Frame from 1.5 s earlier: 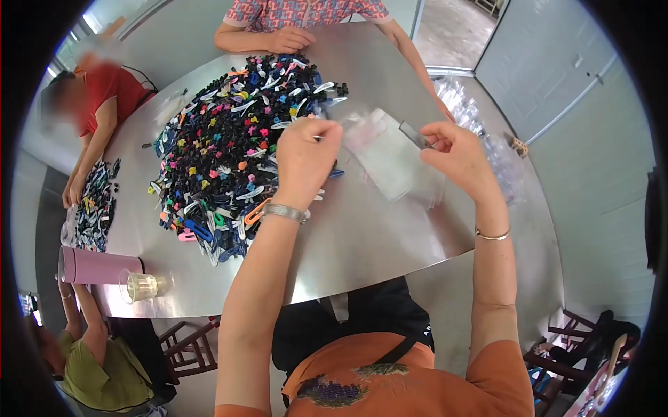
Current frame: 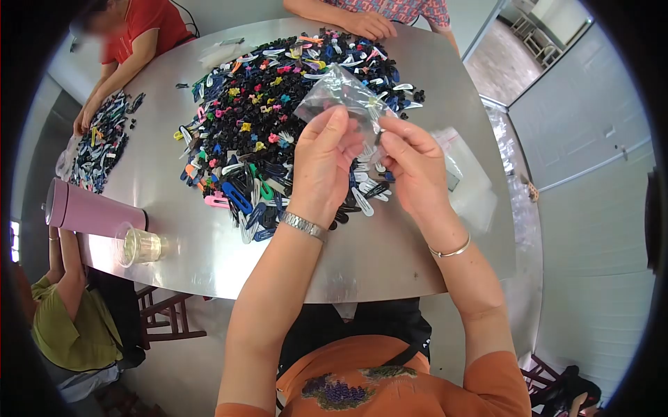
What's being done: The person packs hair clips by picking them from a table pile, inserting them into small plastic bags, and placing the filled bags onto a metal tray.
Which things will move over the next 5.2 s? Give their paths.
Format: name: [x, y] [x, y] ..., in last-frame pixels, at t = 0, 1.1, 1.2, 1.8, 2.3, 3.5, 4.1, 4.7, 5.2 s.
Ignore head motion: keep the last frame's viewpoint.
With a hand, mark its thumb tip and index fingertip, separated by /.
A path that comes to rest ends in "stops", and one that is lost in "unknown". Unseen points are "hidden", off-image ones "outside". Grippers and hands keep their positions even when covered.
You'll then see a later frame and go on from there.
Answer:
small clear plastic bag: [344, 104] [323, 146] [326, 145] [325, 146] [339, 145] [345, 141] [328, 139] [329, 141] [334, 139]
dark blue snap hair clips: [386, 176] [392, 176] [392, 174] [397, 169] [378, 170] [335, 142] [310, 136] stops
small black claw clip: hidden hidden hidden hidden hidden hidden [387, 161] [385, 166] [397, 149]
left hand: [339, 112]/[344, 113] [278, 107]/[299, 101] [285, 107]/[306, 102] [287, 108]/[306, 104] [318, 109]/[326, 103] [304, 109]/[320, 105] [279, 114]/[307, 105] stops
right hand: [386, 134]/[382, 127] [407, 166]/[404, 149] [404, 178]/[402, 162] [408, 173]/[412, 161] [381, 179]/[386, 163] [380, 173]/[387, 165] [395, 166]/[392, 153] [390, 171]/[388, 159] [398, 160]/[398, 145]

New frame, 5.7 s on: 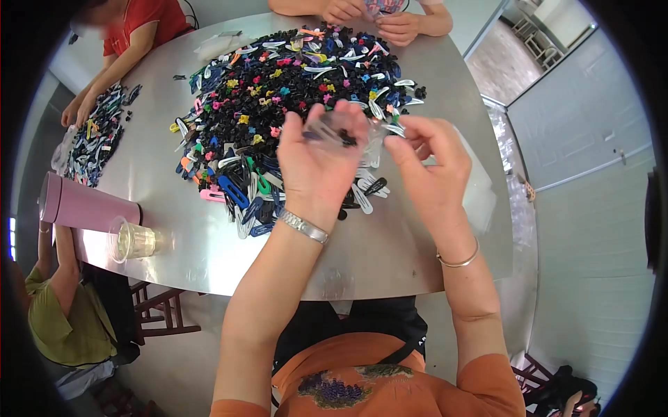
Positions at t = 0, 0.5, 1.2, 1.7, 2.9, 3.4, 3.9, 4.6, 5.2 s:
grey metal bar weight: [440, 173] [440, 173] [440, 173] [440, 173] [440, 173] [440, 173] [455, 165] [472, 151] [457, 172]
small clear plastic bag: [342, 136] [397, 134] [510, 116] [501, 220] [482, 200] hidden hidden hidden hidden
small clear plastic bag: hidden hidden hidden hidden hidden hidden [440, 160] [429, 114] [368, 110]
dark blue snap hair clips: [322, 131] [375, 129] [498, 118] hidden hidden hidden hidden hidden hidden
small black claw clip: [348, 139] [382, 119] [508, 123] hidden hidden hidden hidden hidden hidden
left hand: [296, 111]/[326, 108] [345, 109]/[359, 108] [394, 139]/[386, 116] [415, 194]/[422, 171] [419, 196]/[421, 174] [410, 165]/[414, 153] [419, 158]/[414, 157] [418, 130]/[414, 131] [373, 124]/[371, 137]
right hand: [389, 142]/[396, 125] [424, 136]/[426, 105] [532, 140]/[533, 124] [505, 239]/[505, 233] [466, 223]/[467, 215] [515, 184]/[519, 169] [464, 183]/[466, 171] [478, 166]/[481, 151] [391, 143]/[391, 108]

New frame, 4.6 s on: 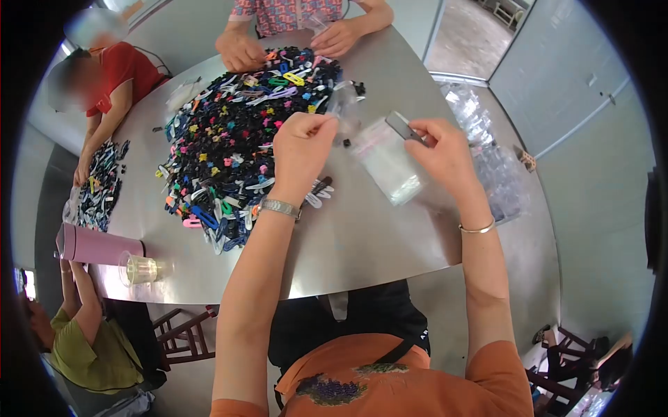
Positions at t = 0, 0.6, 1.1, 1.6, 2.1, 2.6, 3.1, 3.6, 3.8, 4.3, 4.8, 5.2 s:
grey metal bar weight: [405, 129] [379, 154] stops
small clear plastic bag: [343, 108] [281, 124] [303, 104] [287, 139] [292, 166] [279, 155] [264, 153] [262, 154] [265, 153] [265, 154] [271, 152] [263, 153]
small black claw clip: hidden hidden hidden hidden hidden hidden [334, 133] [330, 141] [328, 135] [310, 166] [281, 159] [261, 154]
white snap hair clips: hidden hidden hidden hidden hidden hidden hidden hidden hidden hidden [299, 184] [319, 190]
left hand: [336, 126]/[335, 128] [288, 135]/[293, 146] [288, 126]/[304, 159] [271, 131]/[292, 124] [266, 130]/[283, 117] [252, 132]/[262, 126] [220, 136]/[233, 127] [222, 135]/[233, 127] [222, 135]/[235, 127] [224, 132]/[240, 121] [228, 137]/[245, 128] [219, 142]/[232, 131]
right hand: [413, 142]/[415, 126] [307, 147]/[293, 117] [323, 130]/[319, 123] [311, 139]/[315, 115] [308, 155]/[305, 152] [308, 155]/[303, 145] [334, 143]/[333, 133] [327, 148]/[326, 138] [327, 145]/[326, 133] [309, 171]/[309, 161] [300, 142]/[299, 130] [323, 189]/[321, 175]

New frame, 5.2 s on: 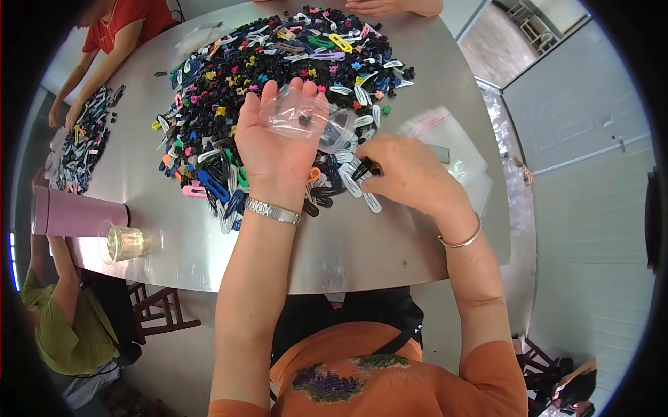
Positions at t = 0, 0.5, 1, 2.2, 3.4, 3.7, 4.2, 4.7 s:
white snap hair clips: [363, 175] [365, 144] [356, 125] [276, 119] [269, 113] [298, 116] [273, 112] [283, 112]
black snap hair clip: [363, 168] [382, 137] [375, 119] [383, 144] [376, 123] [352, 130] [298, 126] [323, 125]
small orange claw clip: hidden hidden hidden hidden [376, 94] [376, 94] [356, 106] [336, 119]
left hand: [252, 95]/[273, 85] [250, 92]/[271, 84] [249, 88]/[275, 80] [246, 94]/[269, 86] [245, 93]/[269, 87] [274, 93]/[299, 90] [251, 94]/[276, 87] [259, 95]/[284, 89]
right hand: [371, 177]/[370, 160] [381, 151]/[390, 150] [370, 139]/[371, 124] [376, 150]/[372, 144] [379, 130]/[377, 119] [359, 135]/[356, 117] [382, 96]/[380, 89] [348, 121]/[348, 94]

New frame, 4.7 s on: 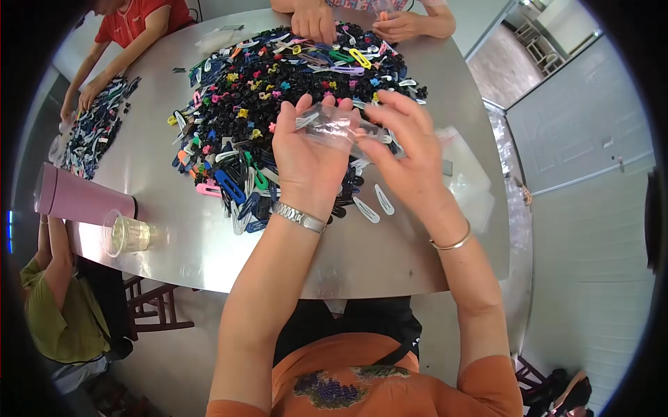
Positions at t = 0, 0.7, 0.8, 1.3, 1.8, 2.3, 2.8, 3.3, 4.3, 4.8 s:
small clear plastic bag: [339, 127] [398, 145] [398, 136] [398, 116] [535, 209] [491, 202] hidden hidden hidden hidden
small clear plastic bag: hidden hidden hidden hidden hidden hidden hidden [433, 161] [422, 125] [408, 108]
white snap hair clips: [307, 120] [357, 154] [356, 153] [386, 151] [535, 203] hidden hidden hidden hidden hidden
black snap hair clip: [344, 137] [383, 141] [379, 140] hidden hidden hidden hidden hidden hidden hidden
small orange claw clip: [358, 131] [385, 160] [386, 153] hidden hidden hidden hidden hidden hidden hidden
left hand: [286, 102]/[309, 98] [367, 109]/[376, 119] [366, 109]/[377, 118] [363, 114]/[381, 107] [377, 130]/[380, 112] [392, 147]/[396, 137] [411, 154]/[410, 141] [411, 166]/[407, 157] [394, 126]/[387, 125] [360, 81]/[382, 116]
right hand: [371, 135]/[375, 110] [434, 125]/[433, 103] [439, 119]/[439, 95] [411, 134]/[405, 132] [545, 211]/[542, 208] [497, 211]/[500, 209] [534, 188]/[533, 178] [451, 178]/[445, 167] [449, 151]/[449, 138] [430, 126]/[438, 125]

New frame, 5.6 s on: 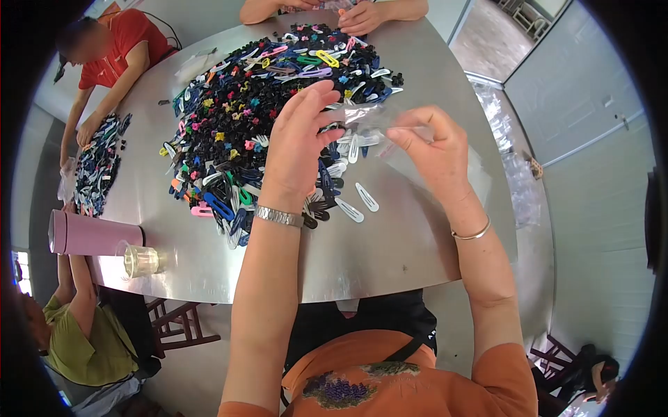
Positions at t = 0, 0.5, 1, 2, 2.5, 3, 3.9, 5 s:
small clear plastic bag: [376, 125] [364, 131] [339, 115] [288, 122] [290, 128] [296, 126] [286, 119] [293, 124]
bunch of white, blue and green hair clips: hidden hidden hidden [364, 136] [348, 138] [361, 112] [264, 125] [268, 125]
left hand: [310, 87]/[333, 89] [352, 115]/[351, 125] [324, 101]/[325, 114] [235, 107]/[244, 99] [245, 108]/[254, 98] [245, 102]/[255, 95] [241, 115]/[254, 103] [246, 112]/[259, 103]
right hand: [389, 135]/[401, 128] [378, 140]/[384, 113] [369, 145]/[359, 125] [384, 126]/[383, 105] [361, 145]/[359, 131] [374, 123]/[370, 109] [356, 121]/[350, 109] [364, 122]/[360, 113]

